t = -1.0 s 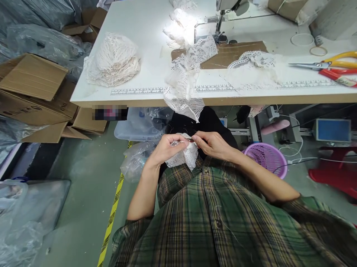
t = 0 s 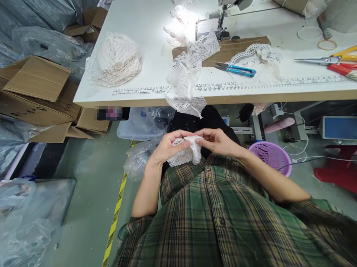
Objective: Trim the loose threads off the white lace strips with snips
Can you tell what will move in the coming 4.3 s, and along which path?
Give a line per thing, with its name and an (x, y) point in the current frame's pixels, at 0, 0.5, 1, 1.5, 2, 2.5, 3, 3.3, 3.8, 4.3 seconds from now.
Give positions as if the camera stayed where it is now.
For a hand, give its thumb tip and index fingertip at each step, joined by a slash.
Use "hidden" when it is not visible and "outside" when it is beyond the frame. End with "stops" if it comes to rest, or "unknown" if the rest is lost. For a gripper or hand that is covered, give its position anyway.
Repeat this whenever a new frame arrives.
left hand: (192, 144)/(193, 136) (181, 148)/(180, 134) (177, 152)/(177, 140) (184, 148)/(183, 137) (187, 148)/(186, 148) (185, 149)/(185, 148) (183, 144)/(176, 145) (184, 144)/(174, 133) (183, 142)/(174, 127) (180, 142)/(173, 129)
right hand: (196, 142)/(192, 139) (204, 122)/(208, 123) (192, 135)/(184, 136) (187, 141)/(187, 146) (186, 150)/(187, 151) (188, 151)/(190, 155) (191, 143)/(192, 143) (191, 140)/(197, 140) (191, 140)/(191, 135) (194, 140)/(193, 132)

